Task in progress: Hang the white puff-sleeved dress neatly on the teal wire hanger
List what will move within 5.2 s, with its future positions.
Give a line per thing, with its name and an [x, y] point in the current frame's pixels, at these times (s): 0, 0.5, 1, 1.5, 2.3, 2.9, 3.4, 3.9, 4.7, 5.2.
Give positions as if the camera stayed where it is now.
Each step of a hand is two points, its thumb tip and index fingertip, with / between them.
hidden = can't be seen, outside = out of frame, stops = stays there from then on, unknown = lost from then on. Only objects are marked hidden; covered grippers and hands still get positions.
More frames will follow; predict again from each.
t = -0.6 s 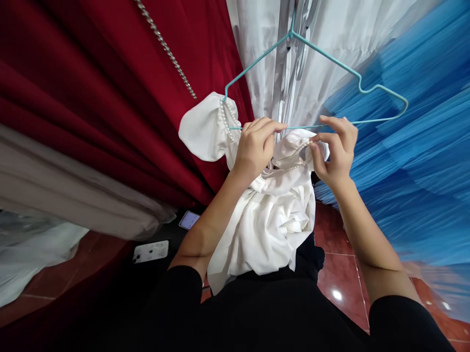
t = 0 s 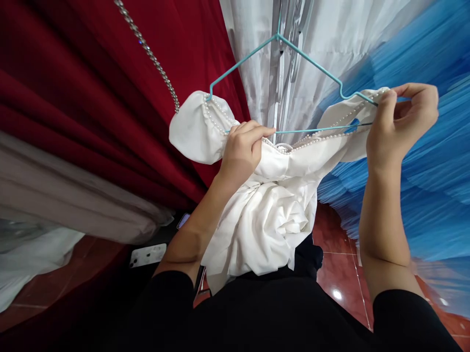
white puff-sleeved dress: [268, 196] [267, 196] [267, 196] [269, 196] [263, 196] [267, 201] [266, 201] [263, 205] stops
left hand: [257, 138]/[276, 135] [258, 137]/[278, 134] [255, 138]/[275, 135] [259, 136]/[276, 135] [159, 98]/[163, 97] [253, 134]/[261, 131] [253, 137]/[262, 137] [253, 137]/[262, 135] [177, 125]/[170, 126] [177, 113]/[178, 108]
right hand: [389, 95]/[387, 97] [367, 94]/[370, 97] [361, 107]/[356, 106] [292, 125]/[284, 120] [276, 137]/[266, 135] [281, 134]/[270, 125] [356, 95]/[350, 85] [322, 155]/[317, 153] [295, 139]/[290, 132] [295, 142]/[289, 133]

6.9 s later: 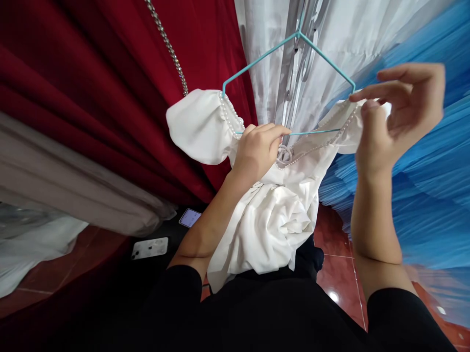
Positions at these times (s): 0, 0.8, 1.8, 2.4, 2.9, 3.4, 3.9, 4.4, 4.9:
white puff-sleeved dress: [272, 196] [269, 196] [269, 203] [271, 202] [269, 200] [271, 205] stops
left hand: [274, 137]/[289, 138] [213, 100]/[219, 87] [263, 133]/[273, 129] [263, 138]/[274, 137] [258, 137]/[270, 136] [262, 140]/[273, 137] [189, 127]/[190, 131] [242, 74]/[234, 77] [275, 135]/[289, 137]
right hand: [366, 103]/[373, 85] [292, 144]/[282, 134] [318, 132]/[318, 112] [362, 102]/[361, 90] [360, 148]/[356, 144] [311, 138]/[303, 135] [312, 138]/[306, 133] [312, 139]/[306, 135] [328, 143]/[331, 136]

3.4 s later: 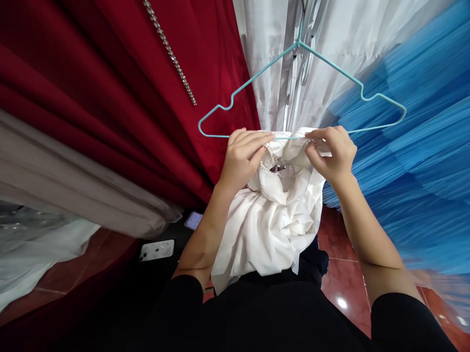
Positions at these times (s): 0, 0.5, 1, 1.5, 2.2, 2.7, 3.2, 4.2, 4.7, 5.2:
white puff-sleeved dress: [273, 207] [268, 207] [267, 206] [271, 206] [274, 197] [278, 200] [273, 198] [276, 206] [273, 204] [276, 209]
left hand: [264, 144]/[274, 140] [193, 132]/[195, 137] [242, 81]/[235, 84] [276, 138]/[290, 140] [271, 140]/[284, 142] [272, 139]/[283, 139] [193, 104]/[195, 82] [265, 137]/[271, 135] [259, 138]/[268, 136] [267, 139]/[279, 135]
right hand: [312, 140]/[303, 137] [313, 140]/[306, 136] [313, 142]/[306, 138] [329, 145]/[331, 138] [360, 96]/[371, 92] [289, 148]/[284, 137] [294, 146]/[281, 136] [335, 118]/[343, 90] [380, 124]/[380, 124] [301, 143]/[295, 139]

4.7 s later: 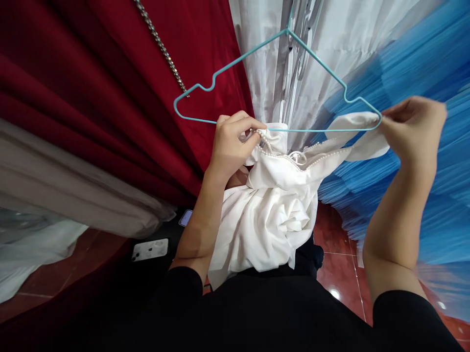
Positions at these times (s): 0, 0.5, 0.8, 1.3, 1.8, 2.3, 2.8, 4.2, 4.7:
left hand: [255, 134]/[264, 132] [263, 134]/[275, 131] [251, 150]/[256, 146] [175, 83]/[166, 99] [280, 124]/[281, 124] [271, 135]/[283, 139] [267, 135]/[280, 139] [263, 142]/[270, 142] [261, 136]/[272, 135]
right hand: [375, 121]/[375, 120] [298, 139]/[291, 135] [303, 137]/[295, 129] [301, 141]/[291, 130] [300, 140]/[292, 133] [388, 131]/[398, 136] [336, 98]/[340, 84] [286, 145]/[274, 134] [356, 109]/[356, 86]

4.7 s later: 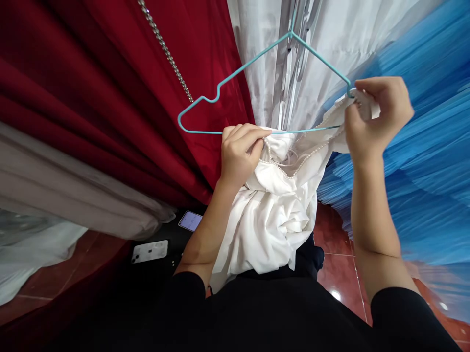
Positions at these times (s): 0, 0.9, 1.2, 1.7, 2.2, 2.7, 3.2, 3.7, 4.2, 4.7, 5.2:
left hand: [261, 136]/[271, 136] [261, 136]/[273, 135] [242, 151]/[247, 147] [180, 76]/[169, 83] [282, 125]/[291, 127] [275, 136]/[288, 139] [271, 135]/[284, 137] [250, 121]/[256, 113] [182, 104]/[191, 91] [260, 138]/[268, 138] [256, 133]/[266, 132]
right hand: [357, 108]/[356, 85] [298, 140]/[291, 134] [308, 137]/[302, 128] [309, 137]/[302, 132] [306, 140]/[300, 134] [405, 109]/[426, 93] [328, 110]/[323, 99] [285, 142]/[276, 132] [291, 141]/[280, 133] [288, 142]/[277, 133] [354, 100]/[351, 95]

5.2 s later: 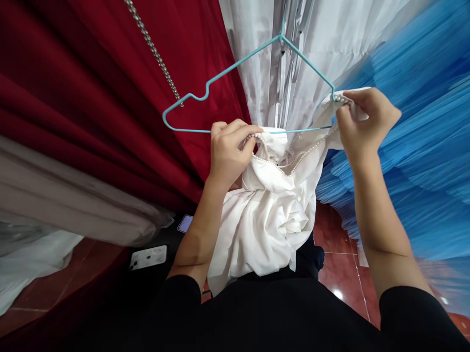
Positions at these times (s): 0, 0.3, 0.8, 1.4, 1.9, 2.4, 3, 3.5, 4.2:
left hand: [252, 135]/[263, 133] [252, 136]/[262, 134] [256, 134]/[266, 132] [165, 121]/[161, 109] [151, 104]/[165, 84] [224, 81]/[228, 56] [263, 135]/[281, 139] [267, 137]/[285, 142] [257, 129]/[267, 119]
right hand: [348, 101]/[344, 96] [359, 117]/[360, 117] [300, 137]/[290, 137] [313, 140]/[303, 140] [311, 138]/[303, 142] [310, 142]/[301, 138] [373, 139]/[380, 131] [368, 76]/[393, 56] [286, 142]/[279, 129]

